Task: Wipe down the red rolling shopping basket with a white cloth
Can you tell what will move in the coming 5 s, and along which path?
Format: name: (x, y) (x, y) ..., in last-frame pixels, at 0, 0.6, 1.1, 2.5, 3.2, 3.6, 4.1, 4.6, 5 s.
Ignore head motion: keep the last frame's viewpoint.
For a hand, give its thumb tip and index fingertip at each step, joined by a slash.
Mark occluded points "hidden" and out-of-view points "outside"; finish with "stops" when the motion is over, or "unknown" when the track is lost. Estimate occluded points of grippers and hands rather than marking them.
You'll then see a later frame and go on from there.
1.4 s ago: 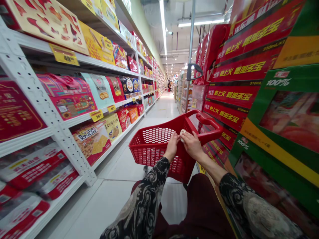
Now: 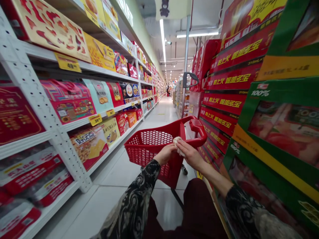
red rolling shopping basket: (163, 149) (164, 148) (162, 147) (161, 147) (162, 146) (167, 145) (169, 141) stops
white cloth: (177, 143) (181, 143) (176, 140) (164, 147) (168, 140) (178, 138) (183, 131) stops
left hand: (178, 148)/(181, 144) (167, 156)/(168, 142) (166, 169)/(166, 155) (160, 168)/(159, 155) (158, 168)/(158, 154) (158, 169)/(157, 155) (160, 168)/(159, 154) (159, 166)/(158, 153) (159, 169)/(158, 156)
right hand: (182, 151)/(175, 143) (187, 153)/(179, 149) (181, 152)/(174, 146) (169, 154)/(163, 150) (176, 144)/(170, 140) (185, 142)/(179, 138) (187, 134)/(183, 131) stops

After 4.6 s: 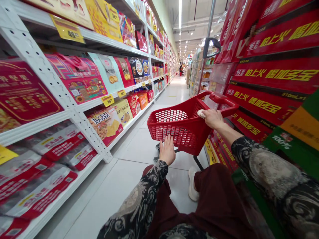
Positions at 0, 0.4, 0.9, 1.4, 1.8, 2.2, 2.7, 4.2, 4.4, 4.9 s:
white cloth: (202, 114) (202, 114) (185, 130) (170, 124) (157, 124) (155, 134) (159, 135) (179, 126) (182, 128) (190, 126)
left hand: (173, 151)/(173, 138) (173, 154)/(172, 140) (176, 148)/(176, 135) (167, 141)/(165, 130) (156, 144)/(154, 133) (155, 144)/(154, 135) (154, 146)/(152, 135) (175, 143)/(174, 131) (179, 142)/(179, 131) (184, 141)/(183, 131)
right hand: (206, 116)/(202, 114) (206, 118)/(202, 114) (189, 136)/(184, 132) (174, 130)/(169, 127) (162, 132)/(156, 129) (159, 139)/(155, 137) (162, 139)/(158, 137) (184, 135)/(178, 130) (187, 135)/(182, 131) (194, 134)/(189, 129)

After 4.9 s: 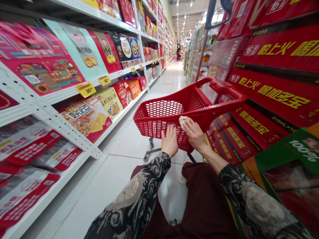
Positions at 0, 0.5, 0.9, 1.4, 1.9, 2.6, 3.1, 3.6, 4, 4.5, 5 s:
white cloth: (183, 121) (195, 124) (196, 125) (186, 111) (174, 127) (162, 119) (155, 126) (150, 131) (142, 124) (135, 121) (144, 122)
left hand: (175, 141)/(175, 128) (179, 141)/(180, 128) (186, 140)/(188, 127) unknown
right hand: (188, 131)/(182, 126) (201, 135)/(195, 127) (201, 136)/(194, 130) (189, 122)/(184, 116) (179, 135)/(173, 131) (167, 130)/(161, 125) (160, 134)/(154, 130) (154, 136)/(149, 133) (147, 132)/(142, 127) (139, 129)/(135, 125) (151, 131)/(145, 126)

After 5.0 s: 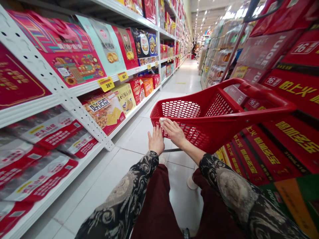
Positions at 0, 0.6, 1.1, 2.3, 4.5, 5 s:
red rolling shopping basket: (207, 119) (205, 118) (203, 118) (196, 139) stops
white cloth: (162, 121) (180, 121) (214, 107) hidden (193, 144) (170, 150)
left hand: (161, 140)/(160, 128) (176, 141)/(176, 128) (175, 130)/(175, 116) (174, 156)/(175, 135) (191, 149)/(186, 140) (167, 153)/(166, 148)
right hand: (169, 131)/(163, 126) (186, 133)/(179, 127) (217, 120)/(212, 111) (228, 127)/(222, 120) unknown

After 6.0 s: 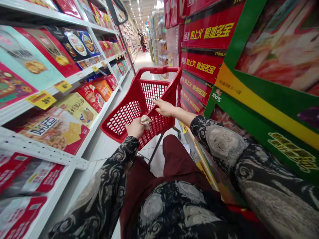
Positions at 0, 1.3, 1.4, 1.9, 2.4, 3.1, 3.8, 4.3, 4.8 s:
red rolling shopping basket: (144, 110) (137, 106) (136, 106) (135, 109) (141, 109) (141, 103) (139, 103) (136, 106) (135, 106)
white cloth: (146, 121) (146, 130) (146, 130) (130, 135) (140, 133) (140, 127) (140, 120) (143, 119) (134, 126)
left hand: (143, 124)/(143, 123) (141, 132)/(145, 127) (140, 132)/(144, 127) (123, 137)/(129, 130) (133, 135)/(139, 131) (141, 129)/(141, 121) (139, 124)/(135, 119) (132, 136)/(127, 128) (131, 139)/(129, 129)
right hand: (156, 110)/(152, 102) (151, 118)/(146, 116) (151, 118)/(146, 115) (155, 116)/(149, 114) (162, 114)/(158, 111) (139, 127)/(137, 119) (138, 124)/(141, 116) (142, 123)/(141, 113) (136, 131)/(133, 124)

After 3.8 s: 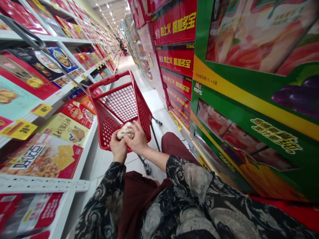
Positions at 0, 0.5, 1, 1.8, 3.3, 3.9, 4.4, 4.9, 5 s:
white cloth: (126, 131) (128, 128) (122, 137) (143, 124) (130, 140) (134, 131) (132, 134) (135, 135) (126, 140)
left hand: (127, 134)/(121, 130) (123, 148)/(117, 141) (123, 150)/(119, 141) (119, 152)/(116, 142) (124, 144)/(125, 136) (132, 136)/(133, 125) (135, 134)/(140, 125) (138, 134)/(139, 127) (130, 137)/(132, 131)
right hand: (124, 135)/(126, 126) (128, 133)/(125, 123) (125, 142)/(121, 135) (148, 130)/(141, 124) (141, 139)/(135, 128) (139, 138)/(134, 128) (143, 132)/(137, 129) (150, 133)/(144, 125) (150, 133)/(143, 125)

